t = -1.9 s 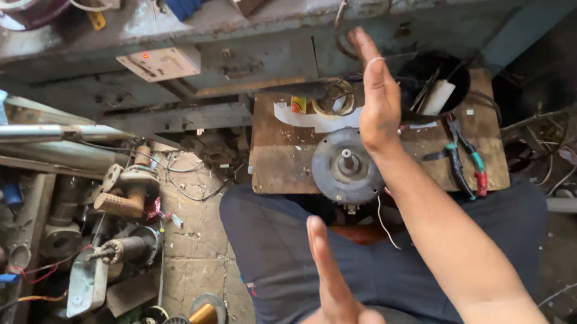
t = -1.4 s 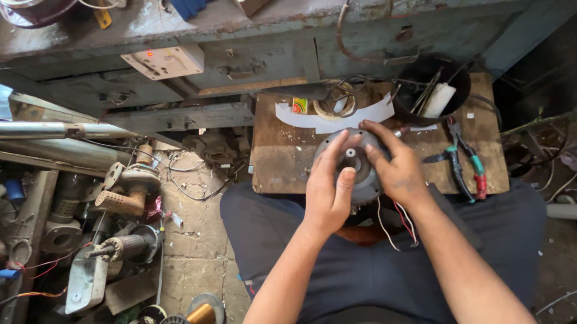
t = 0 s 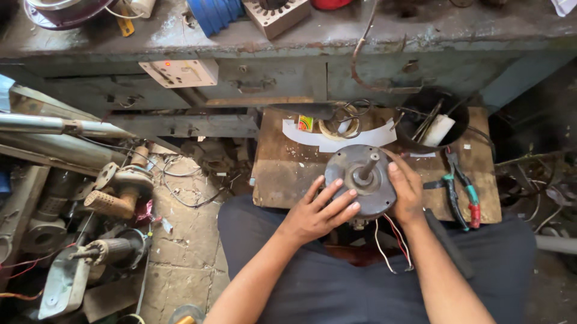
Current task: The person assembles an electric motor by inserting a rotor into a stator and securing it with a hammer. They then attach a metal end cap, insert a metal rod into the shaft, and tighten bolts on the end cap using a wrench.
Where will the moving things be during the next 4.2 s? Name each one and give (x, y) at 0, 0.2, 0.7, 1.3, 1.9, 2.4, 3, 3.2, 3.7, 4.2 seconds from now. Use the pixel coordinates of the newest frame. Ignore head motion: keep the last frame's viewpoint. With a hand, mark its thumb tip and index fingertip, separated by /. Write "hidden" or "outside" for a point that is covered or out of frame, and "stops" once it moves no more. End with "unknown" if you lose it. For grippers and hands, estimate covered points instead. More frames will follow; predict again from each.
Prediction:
dark grey electric motor with shaft and wires: (361, 183) (363, 183) (350, 195) (354, 181) (357, 172) (359, 172) (352, 174) (351, 170) (350, 175) (343, 186)
left hand: (341, 212)/(359, 206) (347, 215)/(358, 200) (351, 232)/(316, 178) (373, 215)/(328, 167) (377, 207)/(333, 155) (378, 209)/(335, 155) (374, 209)/(324, 159) (371, 211)/(323, 158) (369, 214)/(323, 163) (329, 233)/(320, 167)
right hand: (394, 165)/(380, 153) (399, 159)/(382, 152) (356, 136)/(367, 155) (424, 225)/(423, 204) (405, 191)/(403, 181) (403, 194)/(401, 186) (377, 192)/(381, 191) (382, 183)/(384, 194) (377, 185)/(380, 194) (427, 235)/(432, 212)

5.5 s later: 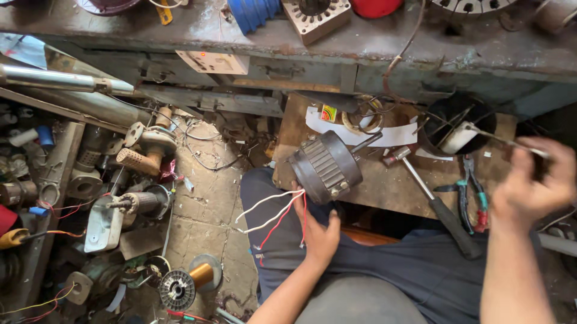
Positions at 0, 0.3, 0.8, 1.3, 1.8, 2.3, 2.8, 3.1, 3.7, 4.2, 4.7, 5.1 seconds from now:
dark grey electric motor with shaft and wires: (325, 167) (323, 166) (322, 167) (338, 167) (341, 170) stops
long thin metal bolt: (505, 141) (404, 185) (356, 199) (379, 196) (411, 204) (382, 231) (374, 237) (394, 219) (386, 199) (375, 195) (372, 195) (368, 194)
left hand: (333, 209)/(295, 187) (340, 198)/(284, 163) (333, 191)/(292, 167) (336, 161)/(310, 132) (360, 220)/(347, 198) (351, 222)/(343, 229) (357, 227)/(348, 235) (334, 215)/(337, 227) (296, 180)/(298, 171) stops
right hand: (518, 152)/(522, 152) (431, 167)/(423, 164) (369, 180)/(363, 181) (397, 174)/(387, 173) (432, 199)/(441, 183) (407, 233)/(403, 229) (387, 244)/(388, 237) (402, 221)/(404, 216) (397, 205)/(398, 198) (386, 202)/(384, 191) (387, 202)/(381, 194) (388, 209)/(377, 195)

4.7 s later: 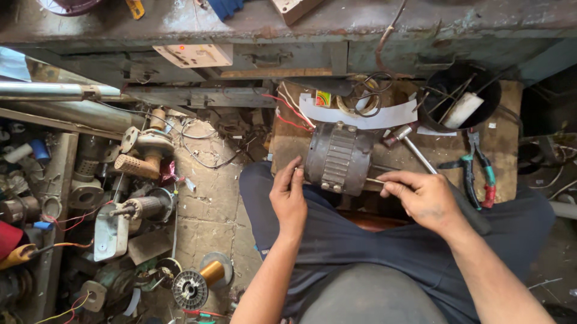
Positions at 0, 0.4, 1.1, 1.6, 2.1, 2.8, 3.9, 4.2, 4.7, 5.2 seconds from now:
dark grey electric motor with shaft and wires: (338, 158) (340, 158) (341, 161) (342, 161) (345, 166) (339, 158) (349, 155) stops
long thin metal bolt: (374, 180) (370, 179) (375, 183) (368, 183) (368, 137) hidden hidden hidden hidden hidden
left hand: (300, 171)/(298, 160) (299, 169)/(298, 159) (300, 169)/(299, 157) (304, 171)/(305, 161) (358, 216)/(356, 205) (377, 221)/(390, 229) (364, 189)/(333, 132) stops
right hand: (390, 185)/(384, 178) (392, 192)/(380, 179) (386, 188)/(384, 182) (365, 188)/(377, 183) (376, 142)/(372, 131) (384, 227)/(390, 221) (381, 175)/(385, 167) (382, 174)/(384, 168) (381, 173)/(389, 166) (386, 164)/(385, 173)

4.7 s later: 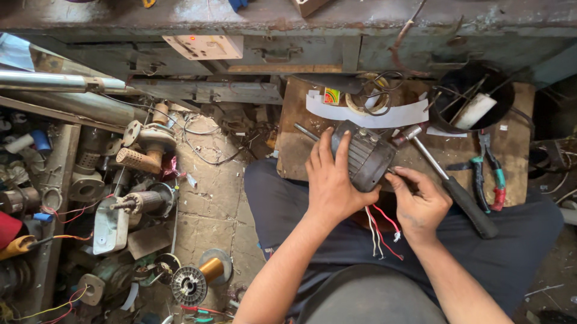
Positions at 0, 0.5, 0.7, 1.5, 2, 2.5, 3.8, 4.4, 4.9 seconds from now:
right hand: (391, 174)/(400, 167) (397, 165)/(395, 174) (409, 174)/(408, 171) (401, 183)/(402, 176) (394, 164)/(392, 170) (393, 161)/(389, 174) (372, 172)/(394, 179) (373, 172)/(394, 176) (388, 161)/(386, 176)

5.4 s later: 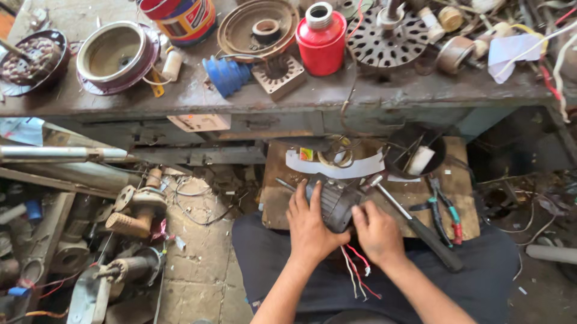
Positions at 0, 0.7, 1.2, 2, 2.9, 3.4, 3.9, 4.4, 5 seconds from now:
dark grey electric motor with shaft and wires: (332, 202) (327, 192) (317, 189) (310, 186) (309, 185) (308, 187) (312, 190) (321, 191) (322, 194)
hammer with black grip: (410, 219) (407, 215) (404, 223) (366, 226) (367, 230) (387, 232) (387, 227) (394, 221) (394, 221)
left hand: (345, 230)/(316, 182) (344, 217)/(309, 172) (326, 197)/(297, 160) (313, 196)/(288, 161) (312, 190)/(284, 160) (311, 189)/(282, 160) (321, 202)/(292, 165) (340, 214)/(308, 172) (344, 212)/(309, 175)
right hand: (359, 208)/(361, 216) (397, 232)/(404, 217) (404, 235)/(407, 225) (363, 227)/(354, 232) (369, 234)/(359, 242) (374, 235)/(361, 244) (380, 231)/(391, 224) (359, 205)/(364, 197) (351, 197)/(354, 198)

